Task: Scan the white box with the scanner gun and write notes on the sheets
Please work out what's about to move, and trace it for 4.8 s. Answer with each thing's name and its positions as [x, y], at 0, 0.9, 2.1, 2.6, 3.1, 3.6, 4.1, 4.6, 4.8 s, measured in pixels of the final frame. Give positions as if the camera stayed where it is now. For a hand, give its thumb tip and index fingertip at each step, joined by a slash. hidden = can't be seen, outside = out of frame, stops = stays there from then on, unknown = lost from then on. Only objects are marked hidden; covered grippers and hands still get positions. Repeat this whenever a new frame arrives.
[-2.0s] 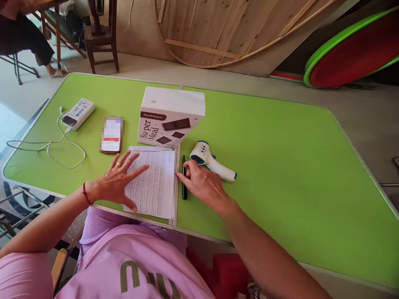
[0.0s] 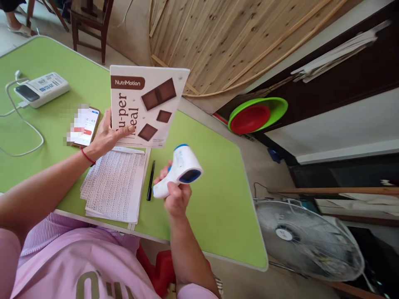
white Super Meal box: [145, 105] [150, 130] [151, 129] [150, 128] [155, 117] [150, 114] stops
white and blue scanner gun: [178, 171] [150, 170] [152, 170] [152, 169] [156, 164] [170, 160] stops
black pen: [151, 181] [151, 181] [151, 181] [151, 181] [151, 181] [151, 181] [151, 181] [167, 174] [176, 189]
left hand: [133, 130]/[124, 112] [140, 149]/[131, 128] [140, 149]/[132, 135] [134, 151]/[125, 139] [135, 145]/[127, 127] [123, 137]/[121, 117] [126, 139]/[123, 136] [128, 142]/[131, 140] [133, 163]/[135, 159]
right hand: [166, 179]/[164, 166] [143, 177]/[139, 173] [144, 177]/[139, 173] [144, 176]/[139, 169] [149, 174]/[145, 174] [164, 164]/[173, 160] [149, 173]/[151, 167] [161, 173]/[172, 164] [167, 172]/[163, 170]

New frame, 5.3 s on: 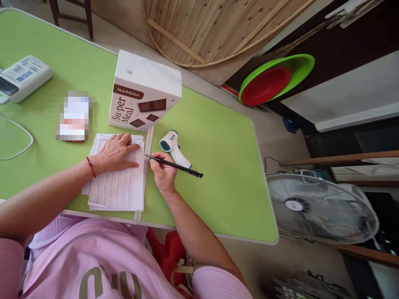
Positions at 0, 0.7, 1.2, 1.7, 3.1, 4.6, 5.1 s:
black pen: [175, 165] [169, 155] [165, 160] [163, 161] [163, 161] [170, 160] [166, 160]
right hand: [150, 159]/[151, 158] [148, 153]/[150, 153] stops

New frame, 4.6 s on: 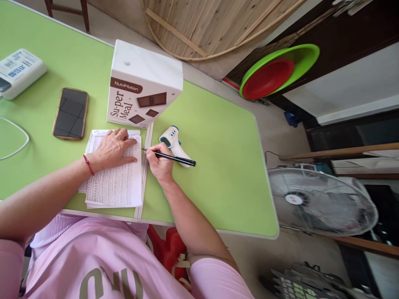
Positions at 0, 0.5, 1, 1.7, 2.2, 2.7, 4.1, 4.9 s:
white Super Meal box: [144, 85] [144, 85] [144, 85] [144, 85] [144, 85] [141, 82] [143, 119] [144, 122]
white and blue scanner gun: [174, 145] [174, 145] [174, 145] [174, 145] [174, 145] [170, 141] [148, 169] [148, 170]
black pen: [170, 157] [165, 157] [164, 157] [167, 156] [139, 169] stops
left hand: [134, 160]/[134, 144] [134, 159]/[134, 143] [134, 160]/[134, 144] [134, 160]/[134, 144] [128, 114]/[115, 94] [127, 111]/[115, 86] [124, 146]/[128, 124] [125, 147]/[127, 129]
right hand: [148, 149]/[149, 155] [145, 150]/[146, 154] [144, 150]/[146, 154] [146, 149]/[148, 154] [144, 154]/[133, 150] [167, 151]/[174, 143] [135, 181]/[135, 179] [135, 181]/[133, 180]

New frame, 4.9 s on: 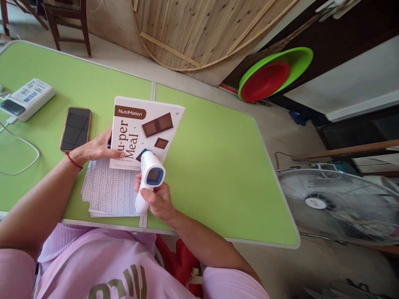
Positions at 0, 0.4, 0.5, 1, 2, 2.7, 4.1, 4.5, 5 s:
white Super Meal box: [144, 134] [144, 132] [144, 132] [146, 132] [134, 100] [138, 105] stops
white and blue scanner gun: [150, 178] [149, 178] [149, 178] [149, 177] [163, 149] [169, 153] stops
black pen: [143, 176] [143, 176] [143, 176] [143, 176] [143, 176] [143, 176] [166, 168] stops
left hand: [127, 158]/[129, 140] [128, 157]/[130, 139] [128, 157]/[131, 139] [130, 154]/[126, 138] [124, 131]/[114, 110] [118, 127]/[107, 112] [135, 167]/[135, 155] stops
right hand: [138, 189]/[137, 188] [137, 189]/[138, 188] [137, 189]/[137, 188] [136, 189]/[135, 179] [158, 160]/[163, 147] [143, 170]/[144, 160] [145, 161]/[144, 162] stops

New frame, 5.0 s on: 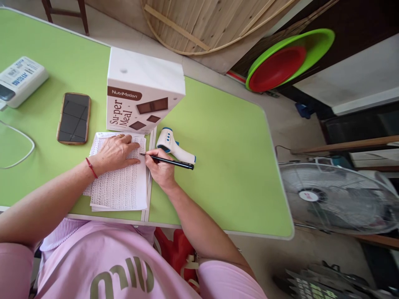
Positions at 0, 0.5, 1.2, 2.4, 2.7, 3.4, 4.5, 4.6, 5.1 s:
white Super Meal box: [143, 91] [143, 91] [143, 91] [143, 91] [143, 91] [141, 92] [147, 114] stops
white and blue scanner gun: [174, 146] [174, 146] [174, 146] [174, 146] [174, 146] [174, 146] [159, 163] [157, 165] [153, 164]
black pen: [167, 160] [168, 160] [168, 161] [170, 160] [174, 162] [137, 184] stops
left hand: [136, 160]/[136, 147] [136, 160]/[136, 147] [136, 160]/[136, 147] [136, 161]/[136, 148] [136, 160]/[135, 147] [125, 127]/[109, 91] [131, 134]/[118, 115] [131, 135]/[121, 115] [131, 137]/[123, 115]
right hand: [146, 155]/[145, 156] [146, 155]/[146, 157] [147, 154]/[147, 156] [149, 153]/[148, 157] [152, 153]/[151, 156] [142, 166]/[128, 164] unknown

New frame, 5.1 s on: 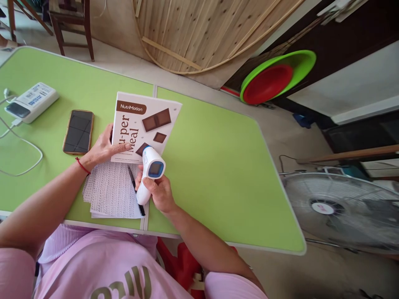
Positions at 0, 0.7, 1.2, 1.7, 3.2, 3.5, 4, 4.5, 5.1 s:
white Super Meal box: [144, 128] [144, 128] [144, 127] [145, 127] [138, 110] stops
white and blue scanner gun: [150, 172] [150, 172] [150, 172] [149, 172] [167, 153] stops
black pen: [136, 190] [136, 190] [136, 190] [136, 190] [136, 190] [136, 190] [159, 170] [172, 171] [165, 170]
left hand: [131, 147]/[124, 128] [131, 147]/[125, 128] [131, 148]/[125, 128] [132, 148]/[125, 129] [121, 133]/[117, 118] [120, 132]/[106, 119] [135, 161]/[136, 154] [138, 171]/[140, 156] [138, 171]/[139, 156]
right hand: [142, 179]/[139, 173] [142, 179]/[139, 176] [140, 180]/[140, 177] [140, 180]/[141, 178] [168, 162]/[171, 151] [147, 170]/[147, 164] [159, 167]/[155, 156] [154, 161]/[149, 163] [146, 164]/[147, 167]

